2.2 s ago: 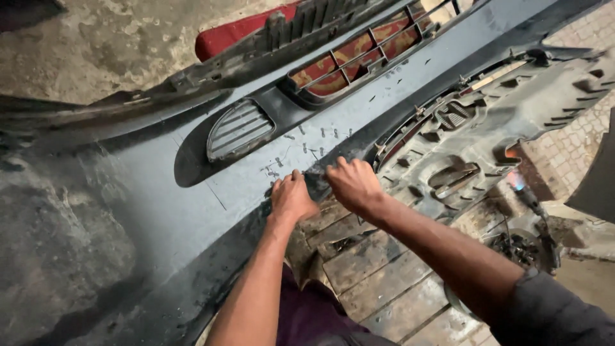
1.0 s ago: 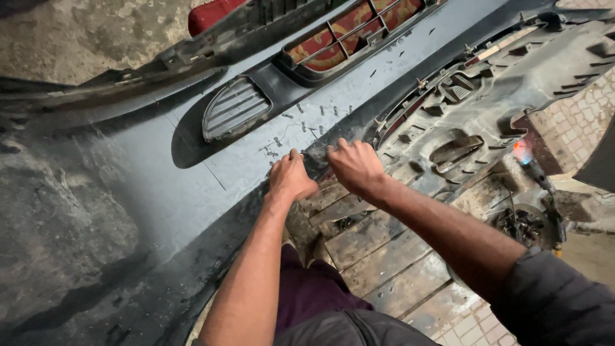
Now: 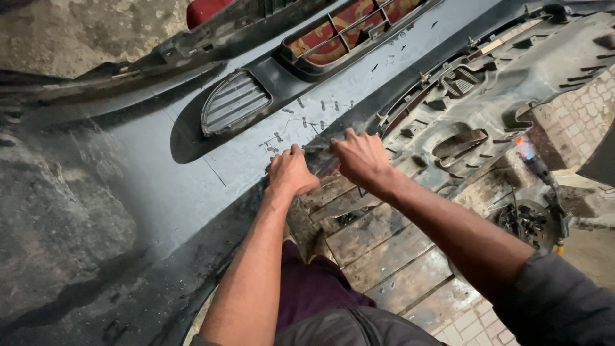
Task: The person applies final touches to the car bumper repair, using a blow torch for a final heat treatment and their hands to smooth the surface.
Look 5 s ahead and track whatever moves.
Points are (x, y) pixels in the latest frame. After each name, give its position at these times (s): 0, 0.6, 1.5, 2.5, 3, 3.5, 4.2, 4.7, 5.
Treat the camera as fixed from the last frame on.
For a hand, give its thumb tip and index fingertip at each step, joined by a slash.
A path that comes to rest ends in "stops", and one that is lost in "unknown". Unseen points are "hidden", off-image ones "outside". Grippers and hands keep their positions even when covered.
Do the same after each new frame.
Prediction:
red-handled long-nose pliers: (326, 149) (324, 149) (322, 149) (322, 149) (322, 149) (321, 149) (377, 214) (399, 221) (395, 226)
left hand: (311, 180)/(293, 147) (311, 179)/(295, 146) (311, 183)/(297, 150) (310, 182)/(296, 149) (311, 182)/(299, 153) (314, 181)/(301, 154) (310, 192)/(302, 156) (318, 202)/(308, 160) (314, 202)/(307, 161)
right hand: (345, 166)/(338, 159) (343, 162)/(337, 154) (343, 163)/(336, 150) (338, 166)/(336, 149) (336, 171)/(337, 150) (336, 166)/(337, 153) (391, 234)/(385, 215) (400, 238)/(405, 219) (464, 250)/(465, 257)

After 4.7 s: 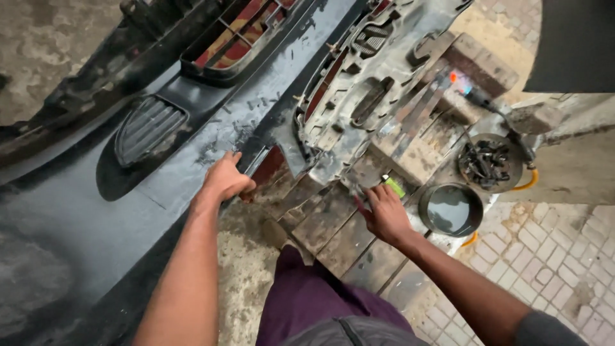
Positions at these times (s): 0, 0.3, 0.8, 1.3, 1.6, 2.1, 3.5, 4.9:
red-handled long-nose pliers: (359, 195) (354, 207) stops
left hand: (255, 199)/(242, 163) (253, 200)/(243, 164) (246, 190)/(236, 155) (245, 185)/(235, 161) (254, 182)/(236, 159) stops
right hand: (363, 211)/(362, 192) (431, 205)/(435, 211) (437, 173)/(452, 189) (271, 108)/(255, 95) (261, 158)/(243, 147) (266, 159)/(252, 147) (256, 160)/(254, 152) (267, 157)/(246, 140)

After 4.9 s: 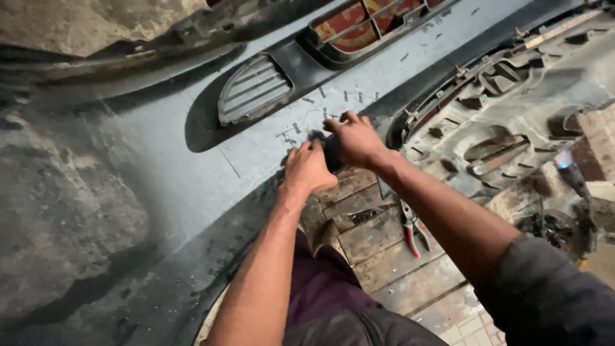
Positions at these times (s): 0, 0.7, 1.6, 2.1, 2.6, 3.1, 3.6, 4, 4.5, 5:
right hand: (343, 152)/(329, 128) (336, 156)/(328, 141) (367, 184)/(356, 148) (362, 185)/(354, 148) stops

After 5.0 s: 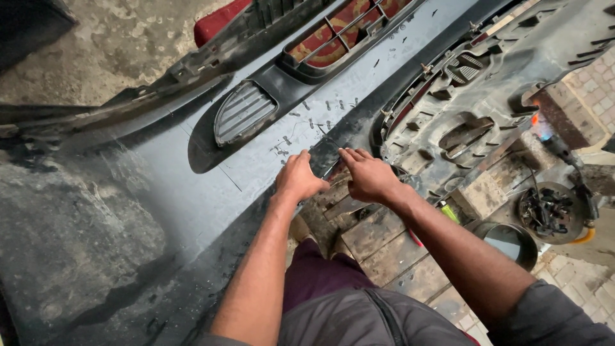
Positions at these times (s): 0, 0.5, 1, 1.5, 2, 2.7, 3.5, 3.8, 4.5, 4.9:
left hand: (331, 188)/(306, 154) (330, 186)/(305, 154) (332, 186)/(306, 154) (332, 186)/(306, 155) (333, 187)/(306, 155) (332, 187)/(307, 157) (331, 185)/(307, 156) (334, 187)/(306, 156) (314, 206)/(285, 174) (322, 220)/(283, 183)

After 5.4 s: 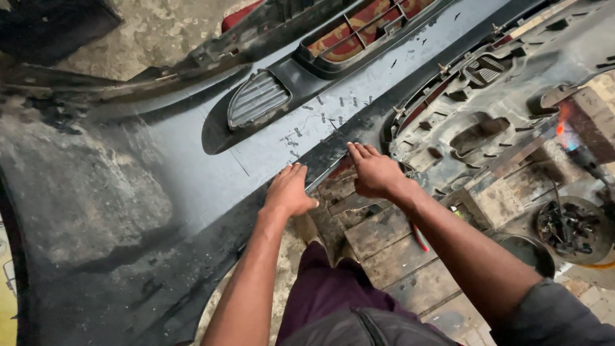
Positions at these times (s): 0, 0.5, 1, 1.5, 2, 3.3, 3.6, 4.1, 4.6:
red-handled long-nose pliers: (418, 234) (419, 225) (420, 219) (533, 199) (589, 153) (590, 147) (588, 149) stops
left hand: (319, 205)/(303, 170) (312, 199)/(302, 170) (313, 201)/(303, 171) (314, 189)/(306, 175) (308, 192)/(303, 167) stops
right hand: (358, 183)/(352, 145) (347, 199)/(344, 190) (411, 225)/(424, 215) (528, 206)/(525, 199) (592, 164)/(593, 156) (579, 156)/(593, 147) (579, 157)/(596, 159) (589, 161)/(604, 175) (585, 162)/(604, 175)

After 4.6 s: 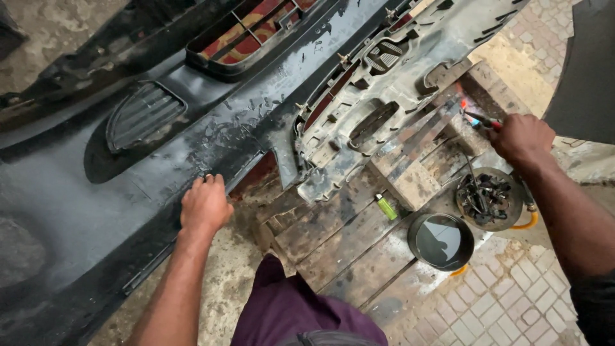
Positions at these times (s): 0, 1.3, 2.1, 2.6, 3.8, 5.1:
right hand: (485, 133)/(502, 142) (487, 134)/(502, 144) (492, 135)/(505, 141) (503, 136)/(503, 130) (508, 132)/(509, 129) (506, 133)/(514, 139)

